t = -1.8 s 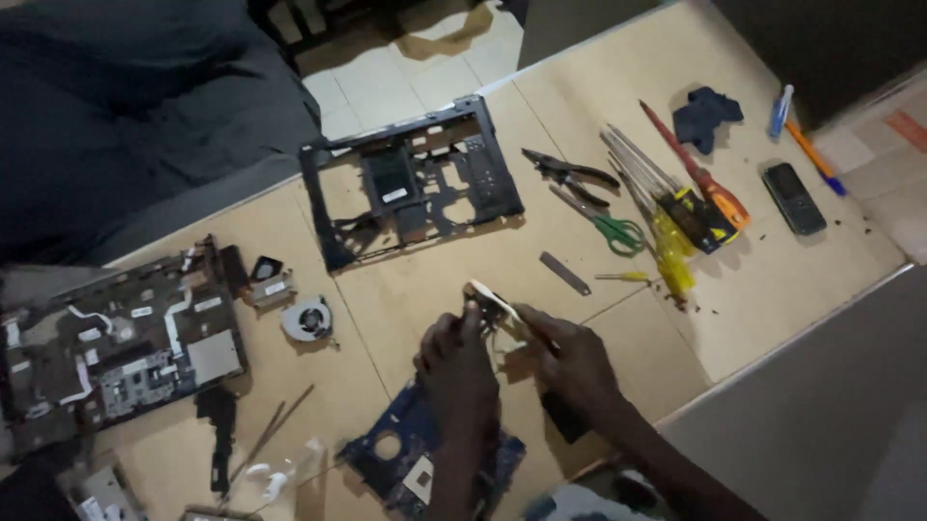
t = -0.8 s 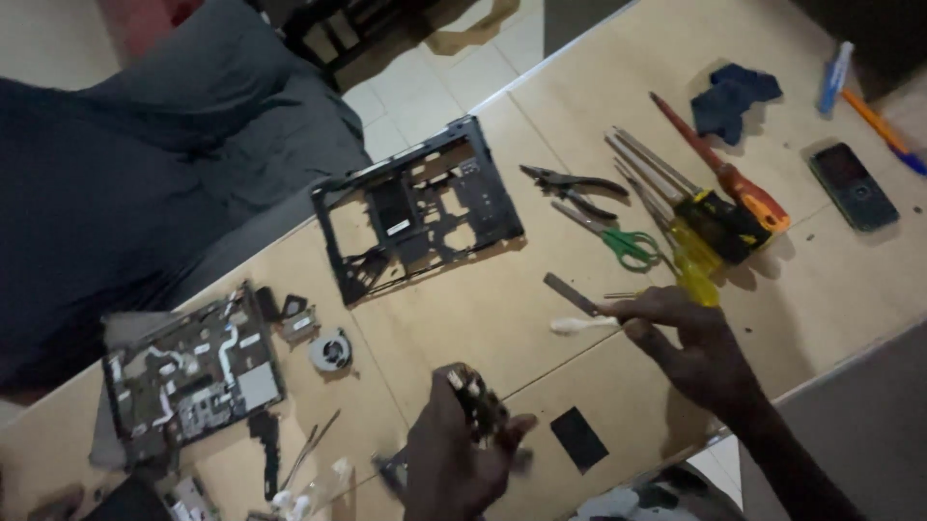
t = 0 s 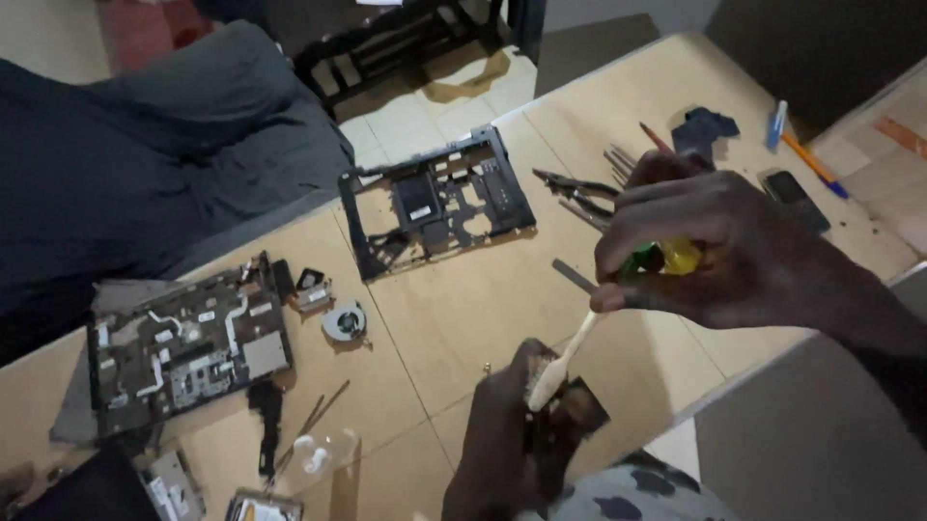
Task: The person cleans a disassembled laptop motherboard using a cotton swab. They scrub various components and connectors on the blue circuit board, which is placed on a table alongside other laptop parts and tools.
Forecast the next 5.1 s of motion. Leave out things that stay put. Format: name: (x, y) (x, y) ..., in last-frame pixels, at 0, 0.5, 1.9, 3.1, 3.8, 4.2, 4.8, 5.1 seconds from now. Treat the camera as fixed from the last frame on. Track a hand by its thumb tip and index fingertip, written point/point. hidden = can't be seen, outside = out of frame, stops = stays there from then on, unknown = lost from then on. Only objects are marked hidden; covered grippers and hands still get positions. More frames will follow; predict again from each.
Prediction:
white and green toothbrush: (585, 327) (567, 403) (582, 424) (642, 349) (605, 418) (598, 433) (610, 419) (600, 380)
blue laptop motherboard: (539, 420) (532, 406) (509, 403) (452, 434) (499, 426) (494, 425) (503, 429) (490, 397)
left hand: (581, 393)/(556, 404) (583, 399)/(561, 402) (513, 361)/(492, 368) (491, 391)/(482, 384) (518, 398)/(501, 417) (522, 406)/(494, 428) (528, 407)/(501, 402) (504, 396)/(497, 395)
right hand: (592, 324)/(603, 314) (596, 343)/(600, 341) (608, 377)/(619, 379) (684, 320)/(677, 323) (656, 401)/(642, 372) (630, 402)/(637, 385) (645, 396)/(649, 389) (651, 368)/(649, 365)

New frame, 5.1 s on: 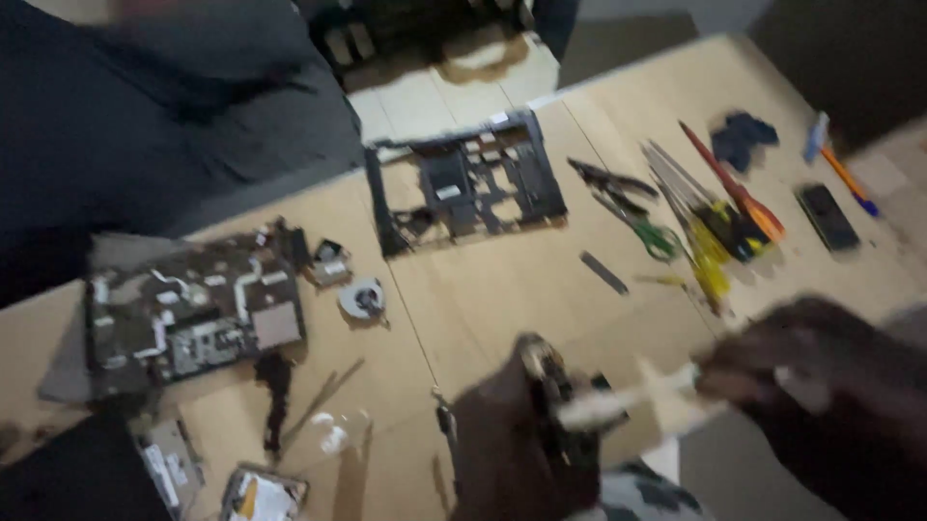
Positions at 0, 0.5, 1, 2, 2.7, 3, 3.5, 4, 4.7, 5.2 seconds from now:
white and green toothbrush: (655, 391) (675, 406) (662, 405) (668, 428) (644, 417) (652, 436) (647, 420) (665, 394) (646, 402) (729, 328)
blue laptop motherboard: (555, 398) (554, 406) (558, 403) (568, 411) (531, 403) (542, 405) (534, 393) (551, 396) (509, 386) (491, 424)
left hand: (569, 399)/(562, 397) (599, 401)/(549, 394) (582, 410)/(560, 401) (575, 417)/(562, 397) (547, 408)/(540, 383) (548, 429)/(540, 386) (540, 392)/(532, 380) (557, 399)/(538, 382) (519, 361)/(493, 380) (460, 255)/(401, 288)
right hand: (715, 384)/(710, 381) (726, 408)/(716, 403) (716, 397)/(702, 393) (728, 414)/(707, 395) (685, 405)/(680, 396) (706, 402)/(699, 396) (694, 393)/(684, 383) (704, 373)/(698, 379) (664, 371)/(638, 430) (739, 325)/(704, 384)

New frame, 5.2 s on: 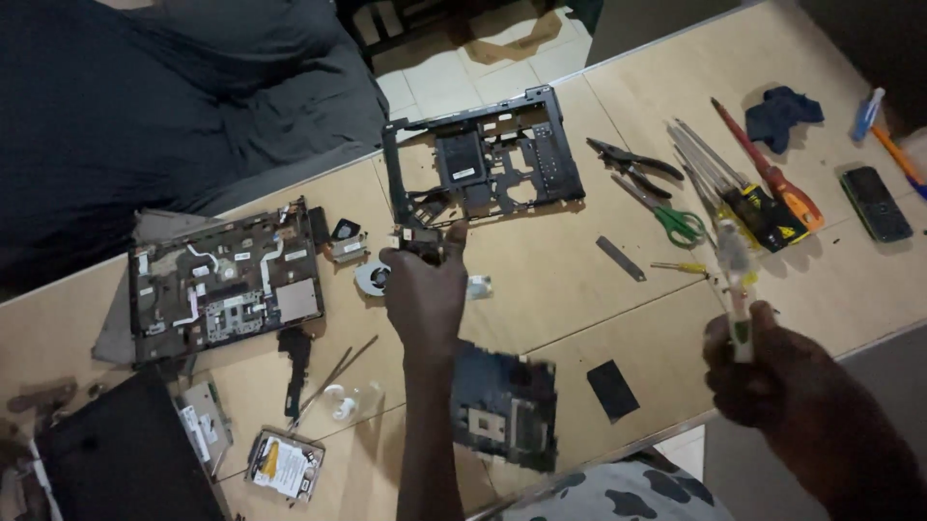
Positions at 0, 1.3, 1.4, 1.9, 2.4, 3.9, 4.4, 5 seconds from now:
white and green toothbrush: (739, 304) (598, 341) (593, 338) (588, 340) (542, 347) (473, 368) (406, 382) (399, 422)
blue laptop motherboard: (490, 391) (485, 377) (487, 374) (516, 384) (514, 383) (512, 371) stops
small clear bottle with white flip cap: (350, 402) (350, 402) (350, 402) (350, 402) (350, 402) (350, 402) (366, 415) (374, 447)
left hand: (465, 227)/(408, 259) (472, 415)/(419, 401) (477, 418)/(427, 399) (499, 417)/(459, 381) (497, 415)/(455, 376) (406, 444)/(355, 449) (369, 429)/(366, 422) (387, 458)/(381, 432)
right hand: (749, 301)/(708, 360) (618, 349)/(611, 345) (612, 347)/(607, 343) (601, 349)/(598, 341) (565, 359)/(550, 348) (491, 371)/(488, 357) (427, 386)/(419, 373) (416, 420)/(412, 413)

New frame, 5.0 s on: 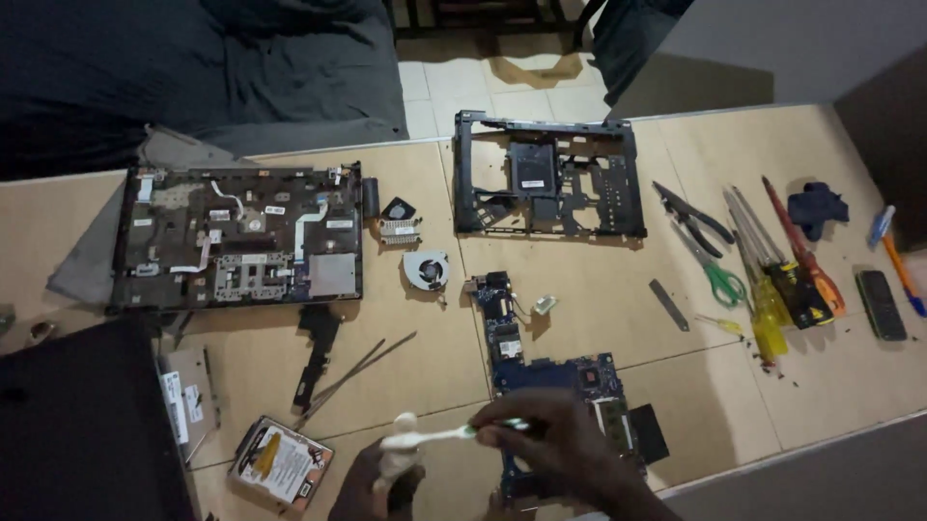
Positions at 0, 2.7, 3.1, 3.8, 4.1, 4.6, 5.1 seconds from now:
white and green toothbrush: (456, 433) (835, 215) (884, 286) (565, 377) (545, 374) (551, 357) (546, 344)
small clear bottle with white flip cap: (397, 454) (365, 436) stops
right hand: (478, 434)/(471, 425) (855, 230)/(851, 222) (875, 283)/(865, 266) (596, 399)/(574, 377) (571, 403)/(556, 371) (577, 368)/(560, 356) (576, 367)/(554, 348)

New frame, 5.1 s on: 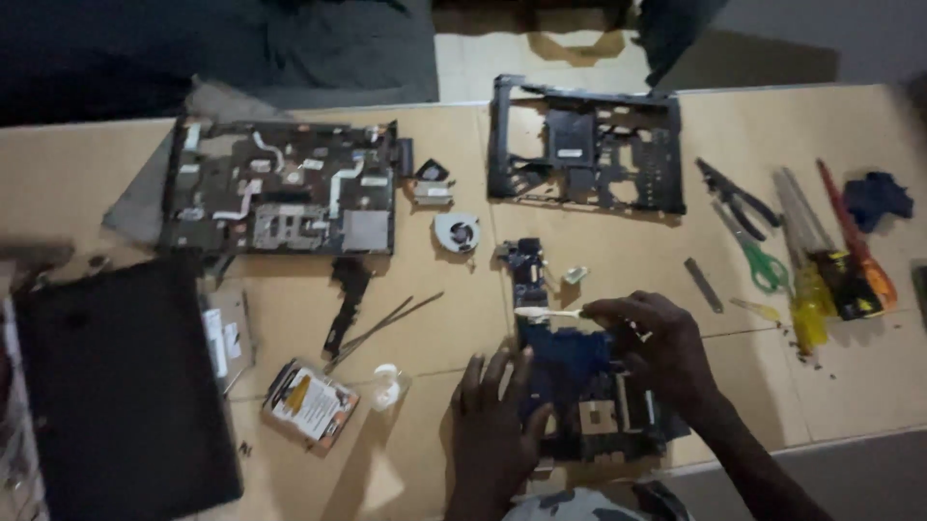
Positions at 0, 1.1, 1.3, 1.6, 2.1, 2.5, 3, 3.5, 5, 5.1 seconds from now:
white and green toothbrush: (574, 314) (570, 319) (563, 318) (559, 324) (633, 311) (586, 308) (631, 300) (593, 300) (615, 288) (578, 280)
left hand: (547, 407)/(527, 354) (547, 407)/(528, 352) (547, 409)/(531, 352) (548, 408)/(530, 352) (552, 408)/(533, 354) (551, 405)/(533, 353) (551, 407)/(531, 353) (549, 405)/(533, 351) (583, 388)/(548, 326) (584, 384)/(553, 321)
right hand: (603, 340)/(581, 318) (601, 336)/(580, 315) (590, 325)/(576, 315) (587, 333)/(576, 316) (652, 320)/(638, 308) (612, 317)/(598, 302) (655, 308)/(645, 299) (618, 318)/(605, 293) (627, 290)/(618, 283) (594, 286)/(588, 279)

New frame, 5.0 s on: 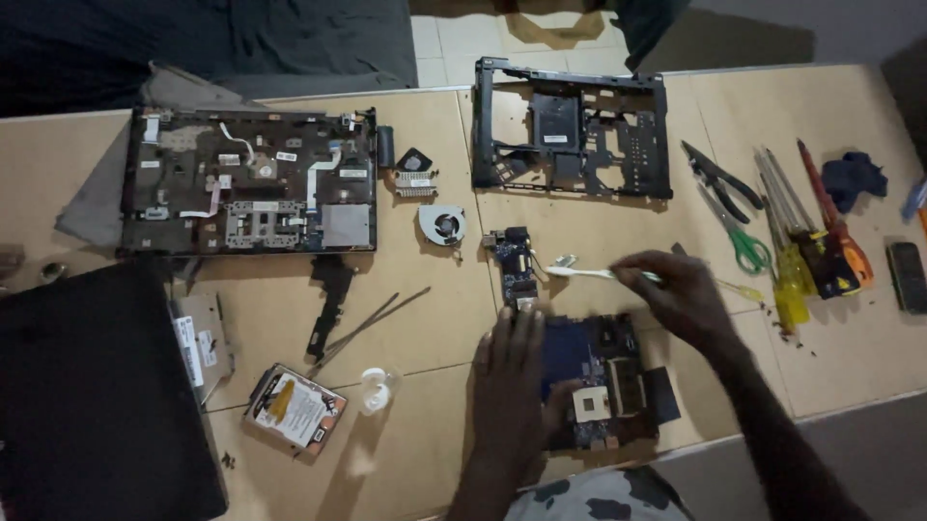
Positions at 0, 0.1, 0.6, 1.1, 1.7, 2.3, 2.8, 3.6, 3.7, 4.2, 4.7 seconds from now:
white and green toothbrush: (603, 274) (565, 267) (551, 270) (594, 279) (605, 312) (646, 342) (647, 325) (678, 313) (646, 328) (670, 333) (670, 328)
left hand: (574, 377)/(537, 316) (575, 372)/(542, 311) (570, 375)/(543, 314) (572, 378)/(547, 314) (574, 379)/(533, 331) (545, 383)/(518, 331) (543, 364)/(532, 318) (543, 367)/(530, 318) (541, 367)/(528, 317) (543, 364)/(531, 317) (549, 365)/(535, 318)
right hand: (615, 276)/(606, 268) (582, 273)/(575, 266) (569, 274)/(564, 268) (616, 291)/(612, 269) (626, 319)/(617, 305) (679, 354)/(660, 337) (654, 331)/(643, 328) (686, 314)/(681, 314) (660, 323)/(657, 323) (675, 334)/(672, 330) (677, 328)/(673, 325)

